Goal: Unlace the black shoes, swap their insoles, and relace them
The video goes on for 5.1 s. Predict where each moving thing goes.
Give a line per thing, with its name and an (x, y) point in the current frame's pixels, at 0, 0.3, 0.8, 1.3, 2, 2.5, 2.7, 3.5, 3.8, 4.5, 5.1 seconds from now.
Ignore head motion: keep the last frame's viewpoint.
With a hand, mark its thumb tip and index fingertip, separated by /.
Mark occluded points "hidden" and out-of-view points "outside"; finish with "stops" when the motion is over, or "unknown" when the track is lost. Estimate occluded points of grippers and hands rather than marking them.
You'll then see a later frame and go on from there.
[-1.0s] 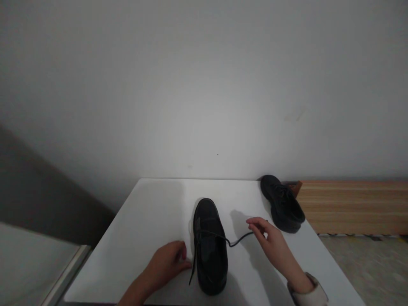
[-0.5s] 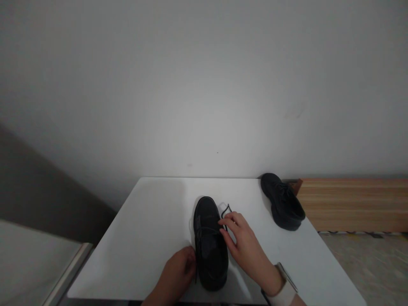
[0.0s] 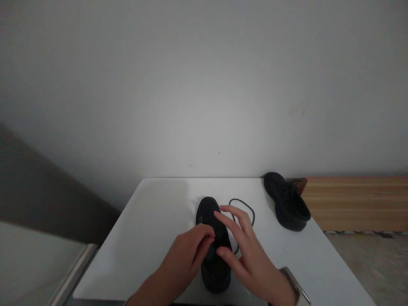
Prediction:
black shoelace: (242, 202) (238, 235) (243, 247) (243, 241) (243, 246) (249, 222) (249, 224) (246, 226) (246, 226) (216, 219) (184, 222)
left hand: (211, 238)/(213, 242) (211, 220)/(211, 219) (217, 220)/(219, 216) (218, 218)/(221, 215) (216, 212)/(219, 216) (205, 204)/(207, 207) (206, 217)/(202, 211) (196, 222)/(198, 218) (195, 218)/(199, 219) (151, 209)/(151, 211) (73, 194)/(61, 202)
right hand: (221, 245)/(216, 215) (243, 214)/(236, 221) (242, 203)/(239, 203) (236, 207)/(234, 208) (229, 210)/(226, 210) (212, 211)/(211, 211) (213, 213)/(211, 214) (207, 220)/(204, 222) (207, 219)/(203, 221) (249, 216)/(245, 216) (265, 198)/(266, 199)

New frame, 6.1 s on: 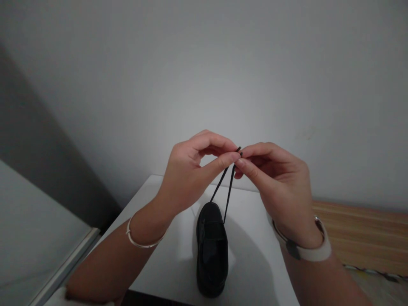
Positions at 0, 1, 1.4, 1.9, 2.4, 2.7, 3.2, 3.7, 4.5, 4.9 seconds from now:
black shoelace: (226, 185) (230, 188) (232, 193) (228, 193) (213, 215) (212, 220) (212, 220) (211, 222) (212, 222) (214, 221)
left hand: (236, 155)/(237, 154) (243, 151)/(246, 153) (246, 173)/(248, 163) (241, 173)/(245, 171) (153, 184)/(151, 183) (147, 202)/(144, 202) (175, 213)/(176, 215) (196, 226)/(198, 229) (199, 227)/(204, 227) (210, 233)/(212, 226)
right hand: (234, 160)/(238, 157) (235, 164)/(242, 160) (238, 167)/(243, 167) (255, 162)/(253, 164) (299, 195)/(301, 199) (291, 211)/(293, 215) (244, 222)/(243, 225) (226, 224)/(224, 229) stops

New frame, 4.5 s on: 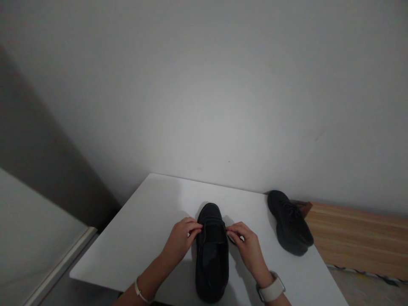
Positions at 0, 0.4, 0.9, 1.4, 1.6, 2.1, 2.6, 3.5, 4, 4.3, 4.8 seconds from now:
black shoelace: (213, 224) (215, 224) (215, 224) (216, 224) (215, 224) (214, 229) (213, 225) (214, 227) (213, 229) (213, 229) (217, 236)
left hand: (199, 230)/(204, 230) (211, 237)/(212, 229) (204, 231)/(210, 229) (205, 229)/(211, 230) (206, 229)/(211, 232) (169, 183)/(168, 184) (202, 219)/(202, 224) (202, 238)/(201, 246) (209, 247)/(209, 255) (211, 248)/(211, 256) (210, 239)/(207, 252)
right hand: (227, 229)/(225, 231) (227, 229)/(226, 231) (229, 231)/(223, 225) (225, 233)/(216, 232) (225, 228)/(216, 231) (294, 203)/(297, 205) (226, 225)/(225, 231) (231, 242)/(234, 255) (227, 248)/(230, 260) (226, 251)/(227, 259) (231, 249)/(241, 267)

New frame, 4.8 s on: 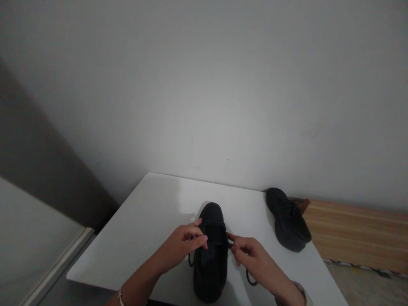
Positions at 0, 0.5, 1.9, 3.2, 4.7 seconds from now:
black shoelace: (215, 235) (217, 236) (217, 234) (206, 224) (214, 229)
left hand: (209, 238)/(206, 250) (215, 244)/(211, 256) (220, 227)/(222, 239) (162, 198)/(163, 198) (201, 233)/(203, 234)
right hand: (230, 247)/(240, 265) (234, 268)/(243, 273) (216, 229)/(213, 225) (238, 232)/(234, 232) (234, 234)/(229, 237)

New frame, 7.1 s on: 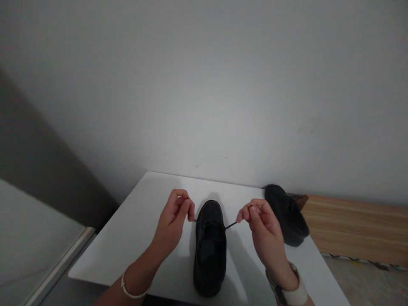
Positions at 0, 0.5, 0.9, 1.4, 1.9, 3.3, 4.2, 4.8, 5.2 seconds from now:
black shoelace: (213, 226) (214, 227) (214, 227) (216, 231) (213, 230) (218, 234) (213, 229) stops
left hand: (189, 199)/(188, 202) (204, 231)/(200, 238) (207, 233)/(202, 245) (212, 239)/(204, 252) (203, 228)/(200, 240) (209, 230)/(212, 232) (189, 218)/(191, 216) (197, 236)/(197, 239) (198, 236)/(199, 238)
right hand: (251, 205)/(249, 209) (229, 236)/(229, 238) (225, 236)/(230, 252) (227, 249)/(240, 265) (226, 239)/(229, 249) (228, 221)/(224, 221) (247, 224)/(243, 223) (229, 237)/(230, 243) (228, 237)/(228, 241)

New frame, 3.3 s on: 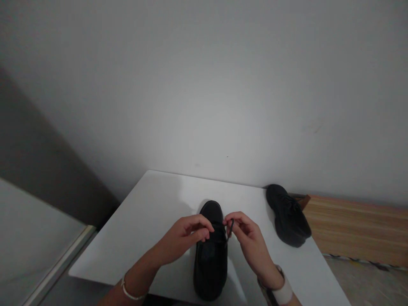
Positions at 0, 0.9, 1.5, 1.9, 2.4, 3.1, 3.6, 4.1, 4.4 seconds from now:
left hand: (209, 230)/(212, 232) (189, 217)/(191, 216) (198, 236)/(197, 239) (198, 235)/(199, 238) (197, 237)/(200, 241) (206, 241)/(212, 239) (211, 241)/(213, 246) (219, 228)/(220, 235) (217, 235)/(220, 234)
right hand: (229, 221)/(224, 221) (249, 224)/(244, 223) (230, 237)/(230, 243) (228, 237)/(228, 241) (228, 237)/(225, 241) (225, 243)/(217, 244) (231, 236)/(227, 239) (223, 231)/(218, 228) (212, 237)/(210, 241)

